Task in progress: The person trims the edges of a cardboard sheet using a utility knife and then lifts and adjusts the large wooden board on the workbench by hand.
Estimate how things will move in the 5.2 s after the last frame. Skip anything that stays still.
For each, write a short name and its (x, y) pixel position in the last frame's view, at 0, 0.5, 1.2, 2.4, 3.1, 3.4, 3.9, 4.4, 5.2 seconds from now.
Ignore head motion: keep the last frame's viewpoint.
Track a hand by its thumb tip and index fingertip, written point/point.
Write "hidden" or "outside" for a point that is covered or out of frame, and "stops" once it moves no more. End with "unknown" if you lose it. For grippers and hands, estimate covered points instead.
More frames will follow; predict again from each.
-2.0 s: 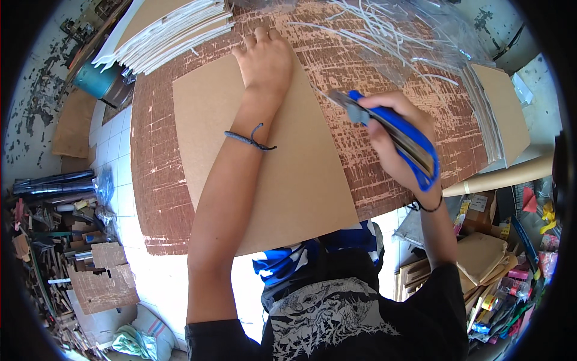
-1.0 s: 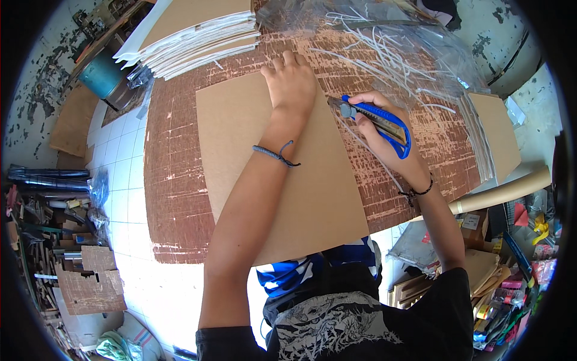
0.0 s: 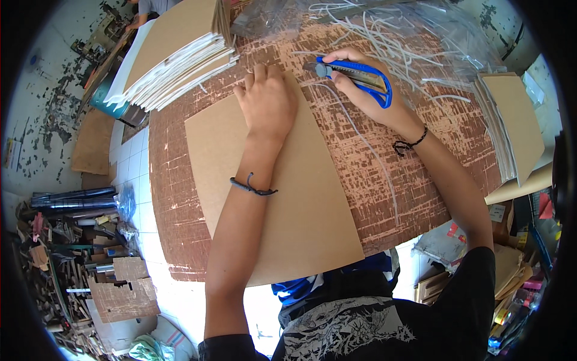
blue utility knife: (354, 79) (341, 81) (329, 97) (362, 79) (386, 67) (400, 62) (402, 51) (379, 63) (378, 67)
left hand: (280, 81)/(277, 77) (281, 81)/(278, 77) (281, 83)/(279, 78) (284, 79)/(276, 74) (329, 99)/(340, 87) (328, 102)/(332, 97) (338, 51)/(339, 47) (316, 40)/(325, 25) unknown
right hand: (335, 76)/(329, 62) (321, 83)/(317, 67) (314, 97)/(309, 80) (339, 75)/(339, 56) (360, 64)/(358, 49) (371, 54)/(373, 42) (382, 44)/(386, 30) (374, 71)/(371, 51) (349, 241)/(336, 217)

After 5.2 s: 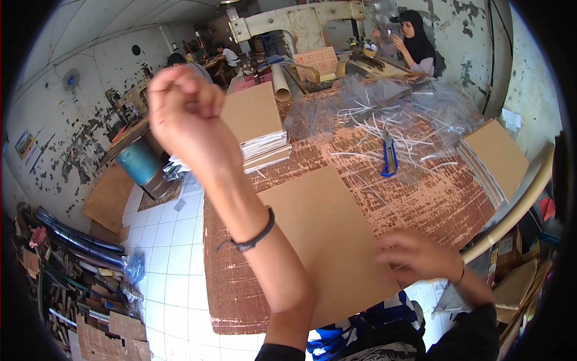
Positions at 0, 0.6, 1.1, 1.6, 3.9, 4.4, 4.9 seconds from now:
brown cardboard sheet: (323, 239) (313, 239) (315, 243) (336, 174) (499, 147) (495, 150) (488, 151)
right hand: (386, 276)/(375, 257) (356, 312)/(341, 292) (360, 308)/(348, 289) (422, 213)/(413, 193) (494, 174)/(497, 163) (508, 124)/(508, 121) (486, 131)/(492, 127)

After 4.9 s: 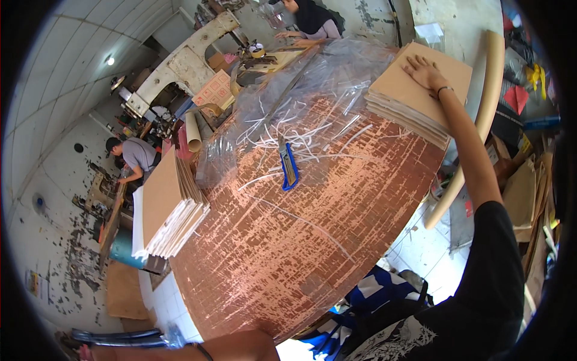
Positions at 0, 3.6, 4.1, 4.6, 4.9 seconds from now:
brown cardboard sheet: (422, 83) (396, 109) stops

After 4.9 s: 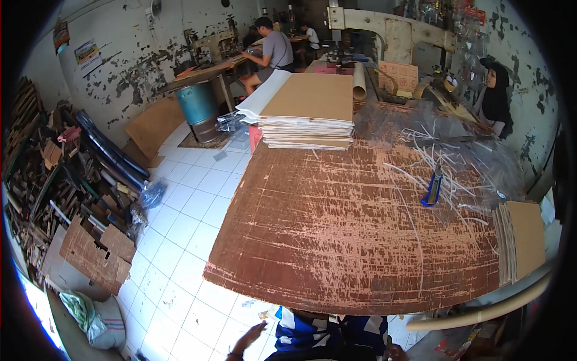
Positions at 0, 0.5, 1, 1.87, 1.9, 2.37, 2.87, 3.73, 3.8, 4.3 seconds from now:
left hand: (258, 323)/(263, 324) (262, 274)/(276, 271) (212, 249)/(225, 246) (272, 320)/(262, 303) (283, 328)/(268, 308) (306, 334)/(304, 317) outside (304, 318)/(290, 313) (301, 319)/(291, 316) (293, 314)/(283, 316)
right hand: (391, 345)/(395, 336) (334, 314)/(336, 304) (245, 313)/(237, 317) (342, 331)/(340, 320) (347, 333)/(347, 322) (355, 338)/(360, 323) (350, 358)/(356, 339) (442, 317)/(441, 296) (444, 316)/(441, 296) (448, 310)/(443, 292)

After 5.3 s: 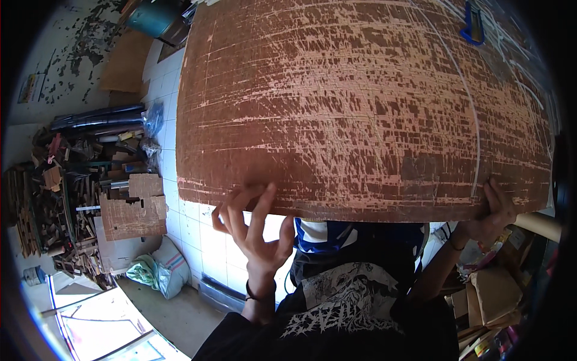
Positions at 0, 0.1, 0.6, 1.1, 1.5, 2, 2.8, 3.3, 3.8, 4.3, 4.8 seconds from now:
left hand: (289, 218)/(273, 189) (297, 211)/(284, 190) (300, 205)/(292, 202) (288, 206)/(287, 194) (291, 206)/(290, 202) (285, 230)/(286, 232) (250, 222)/(241, 225) (238, 219)/(250, 214) (243, 212)/(255, 210) (255, 208)/(260, 205) (259, 201)/(260, 192)

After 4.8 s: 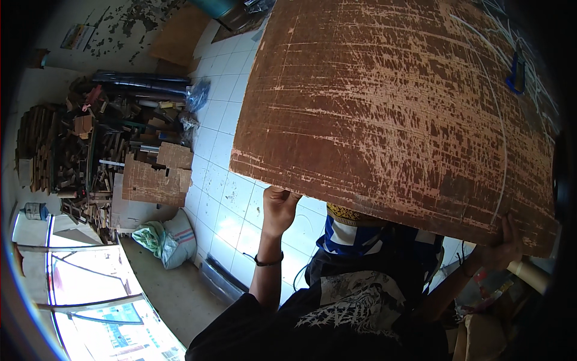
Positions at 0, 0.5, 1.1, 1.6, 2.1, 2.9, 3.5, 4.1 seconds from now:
left hand: (302, 190)/(305, 182) (258, 184)/(276, 171) (260, 180)/(280, 187) (258, 183)/(276, 196) (261, 184)/(275, 196) (248, 176)/(260, 184) (249, 180)/(263, 187) (242, 172)/(251, 183)
right hand: (510, 246)/(508, 216) (507, 241)/(510, 214) (505, 242)/(509, 214) (505, 240)/(507, 217) (492, 235)/(508, 219) (505, 246)/(507, 218) stops

